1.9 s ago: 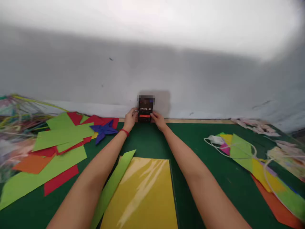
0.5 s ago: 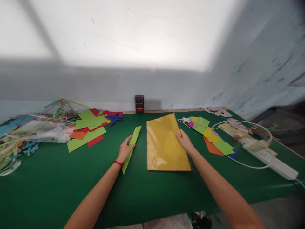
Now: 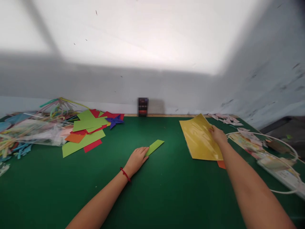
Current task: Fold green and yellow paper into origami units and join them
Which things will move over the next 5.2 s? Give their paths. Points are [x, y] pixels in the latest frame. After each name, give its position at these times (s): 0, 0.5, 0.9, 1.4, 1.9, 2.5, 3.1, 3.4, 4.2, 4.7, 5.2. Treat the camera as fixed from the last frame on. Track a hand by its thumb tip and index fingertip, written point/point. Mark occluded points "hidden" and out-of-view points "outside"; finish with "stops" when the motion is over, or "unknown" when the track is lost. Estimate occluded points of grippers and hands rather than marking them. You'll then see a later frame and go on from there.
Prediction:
folded lime green paper strip: [148, 152] [147, 153] [142, 149] [150, 155] [148, 147] [148, 151] [148, 149] [147, 147] [145, 137] [147, 134] [146, 139]
left hand: [149, 156]/[151, 148] [148, 154]/[151, 148] [142, 150]/[143, 149] [148, 158]/[147, 162] [140, 144]/[141, 136] [143, 154]/[150, 151] [144, 150]/[146, 149] [144, 152]/[148, 150] [143, 143]/[142, 138] [146, 132]/[146, 133] [143, 130]/[144, 129]
right hand: [208, 129]/[209, 127] [203, 122]/[205, 118] [154, 147]/[158, 136] [152, 147]/[148, 150] [150, 139]/[150, 145] [147, 143]/[146, 146] [147, 141]/[144, 143] [146, 144]/[144, 146] [145, 143]/[144, 144] [150, 129]/[147, 128] [144, 132]/[142, 134]

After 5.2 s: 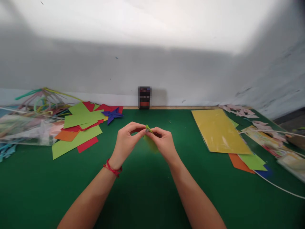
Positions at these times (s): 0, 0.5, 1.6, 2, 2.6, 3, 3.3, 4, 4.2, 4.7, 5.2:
folded lime green paper strip: [150, 137] [148, 146] [146, 142] [148, 149] [146, 137] [147, 137] [141, 137] [134, 131] [132, 130] [134, 130] [132, 129]
left hand: [147, 130]/[147, 127] [144, 129]/[145, 128] [145, 128]/[145, 128] [142, 127]/[144, 128] [145, 127]/[149, 123] [144, 126]/[150, 126] [140, 124]/[143, 125] [128, 118]/[132, 119] [126, 118]/[129, 118] stops
right hand: [147, 133]/[145, 133] [145, 135]/[140, 135] [146, 134]/[141, 133] [143, 136]/[141, 136] [145, 134]/[141, 136] [145, 134]/[142, 137] [140, 140]/[138, 144] [141, 138]/[140, 140] [141, 136]/[140, 139] [139, 135]/[139, 139] [144, 132]/[139, 138]

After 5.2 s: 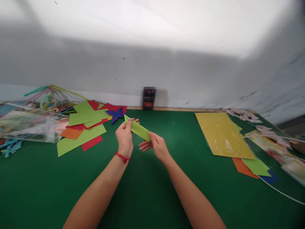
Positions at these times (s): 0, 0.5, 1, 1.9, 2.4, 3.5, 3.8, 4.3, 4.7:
folded lime green paper strip: [138, 129] [151, 138] [151, 139] [146, 132] [144, 129] [149, 128] [154, 137] [153, 134] [152, 128]
left hand: [132, 118]/[135, 119] [151, 127]/[153, 129] [152, 125]/[156, 126] [145, 121]/[151, 123] [137, 118]/[146, 119] [148, 126]/[147, 124] [155, 138]/[156, 137] [155, 134]/[153, 132] [153, 129]/[151, 127]
right hand: [150, 133]/[145, 138] [151, 133]/[150, 141] [150, 134]/[148, 140] [149, 142]/[146, 140] [148, 139]/[148, 134] [164, 130]/[159, 124] [157, 134]/[156, 134] [161, 130]/[156, 128] [156, 131]/[154, 126]

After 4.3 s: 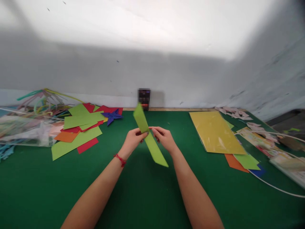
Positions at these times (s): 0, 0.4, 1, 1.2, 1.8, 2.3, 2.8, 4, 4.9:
left hand: [149, 134]/[147, 132] [147, 129]/[145, 128] [144, 128]/[144, 127] [145, 128]/[144, 126] [144, 128]/[142, 127] [142, 127]/[142, 126] [143, 128]/[144, 127] [143, 128]/[145, 127] [154, 139]/[151, 126]
right hand: [154, 130]/[150, 129] [150, 131]/[148, 126] [152, 132]/[149, 127] [151, 137]/[147, 130] [152, 138]/[145, 131] [150, 137]/[143, 130] [153, 134]/[150, 129] [152, 136]/[144, 136] [153, 133]/[154, 138]

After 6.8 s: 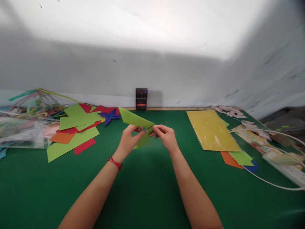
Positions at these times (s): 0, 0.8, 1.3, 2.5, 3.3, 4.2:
folded lime green paper strip: [145, 126] [152, 128] [155, 126] [150, 121] [147, 133] [145, 136]
left hand: [146, 131]/[146, 127] [137, 125]/[138, 120] [139, 133]/[142, 132] [148, 133]/[149, 125] [144, 129]/[145, 130] [144, 130]/[148, 129]
right hand: [154, 127]/[151, 129] [160, 124]/[158, 123] [157, 124]/[160, 130] [144, 136]/[142, 134] [152, 131]/[148, 125] [150, 136]/[149, 132]

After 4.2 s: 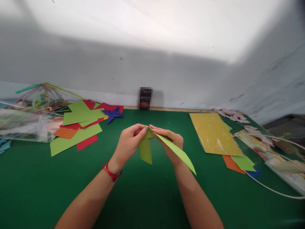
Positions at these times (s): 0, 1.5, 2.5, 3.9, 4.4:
folded lime green paper strip: [150, 135] [148, 147] [150, 146] [148, 149] [146, 148]
left hand: [149, 129]/[153, 128] [146, 129]/[150, 128] [151, 131]/[151, 133] [149, 130]/[148, 135] [148, 133]/[147, 134]
right hand: [155, 136]/[155, 131] [155, 142]/[147, 143] [152, 136]/[151, 137] [150, 137]/[148, 140] [150, 136]/[149, 139]

